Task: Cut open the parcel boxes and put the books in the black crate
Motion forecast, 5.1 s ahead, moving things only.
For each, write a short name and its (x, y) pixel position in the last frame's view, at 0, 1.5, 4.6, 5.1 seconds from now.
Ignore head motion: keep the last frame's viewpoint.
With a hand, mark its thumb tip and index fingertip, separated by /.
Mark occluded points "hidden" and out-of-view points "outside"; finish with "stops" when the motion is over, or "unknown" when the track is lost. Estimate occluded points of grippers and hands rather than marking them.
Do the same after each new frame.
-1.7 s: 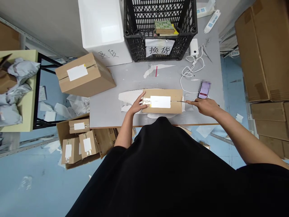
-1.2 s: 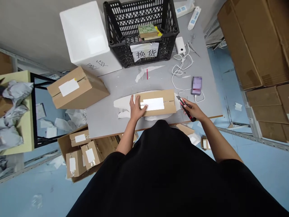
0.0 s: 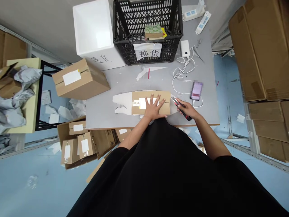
red and black utility knife: (182, 108) (181, 119) (169, 115) (171, 98)
right hand: (177, 106)/(175, 99) (176, 116)/(175, 108) (162, 119)/(162, 115) (165, 101)/(164, 100)

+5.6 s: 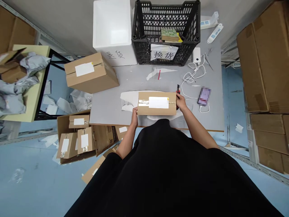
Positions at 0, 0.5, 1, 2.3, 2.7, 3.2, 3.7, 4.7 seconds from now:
red and black utility knife: (178, 95) (185, 111) (187, 110) (190, 113) (190, 111) (191, 116) (190, 118) (181, 114)
left hand: (136, 109)/(139, 108) (166, 113)/(161, 100) (170, 116)/(165, 101) (170, 117)/(164, 99) (170, 116)/(168, 104) (172, 115)/(167, 104) (169, 113)/(165, 101) (141, 104)/(143, 105)
right hand: (175, 97)/(173, 93) (182, 107)/(182, 100) (182, 106)/(181, 99) (184, 111)/(179, 105) (184, 110)/(179, 104) (184, 114)/(178, 108) (186, 114)/(184, 110) (180, 114)/(183, 112)

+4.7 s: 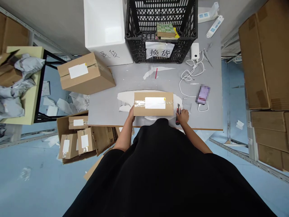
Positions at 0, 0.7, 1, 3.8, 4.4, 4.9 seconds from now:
small taped cardboard parcel box: (154, 104) (156, 103) (157, 106) (159, 110) (158, 103) (158, 102)
red and black utility knife: (178, 113) (177, 120) stops
left hand: (137, 105)/(140, 105) (137, 107)/(140, 107) (138, 109)/(141, 111) unknown
right hand: (178, 113)/(181, 111) (174, 107)/(171, 107) (177, 106)/(173, 111) (179, 105)/(173, 111) unknown

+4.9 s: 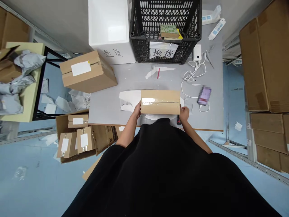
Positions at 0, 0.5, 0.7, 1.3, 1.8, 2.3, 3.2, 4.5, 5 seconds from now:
red and black utility knife: (179, 120) (180, 115) (181, 115) (158, 100) (152, 98) (153, 98) (160, 98) (193, 100) (194, 104)
right hand: (180, 109)/(180, 109) (178, 116)/(182, 114) (179, 117)/(182, 114) (163, 102)/(159, 97) (154, 100)/(146, 97) (153, 101)/(146, 98) (160, 100)/(153, 99) (195, 104)/(183, 99) (195, 105)/(189, 99)

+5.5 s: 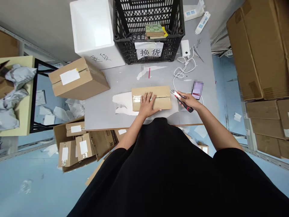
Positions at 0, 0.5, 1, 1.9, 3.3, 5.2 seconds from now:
red and black utility knife: (182, 101) (183, 102) (183, 104) (183, 108) hidden (175, 117)
left hand: (163, 110)/(157, 96) (163, 111)/(158, 95) (164, 111)/(158, 95) (163, 110)/(157, 95) (143, 98)/(138, 91) (139, 103)/(143, 102)
right hand: (178, 98)/(175, 92) (178, 99)/(175, 93) (178, 101)/(174, 95) (178, 106)/(175, 99) (173, 113)/(172, 108) (166, 95)/(162, 96)

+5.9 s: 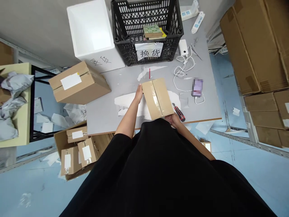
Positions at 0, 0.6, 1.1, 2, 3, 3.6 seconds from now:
red and black utility knife: (179, 113) (178, 110) (177, 108) (181, 102) (182, 101) (184, 103)
left hand: (140, 84)/(145, 85) (134, 113)/(136, 112) (135, 111)/(133, 108) (166, 104)/(160, 93) (169, 107)/(161, 94) (169, 107)/(160, 94)
right hand: (168, 111)/(168, 110) (170, 96)/(167, 97) (174, 109)/(176, 106) (176, 101)/(176, 95) (176, 99)/(174, 94) (178, 102)/(175, 97)

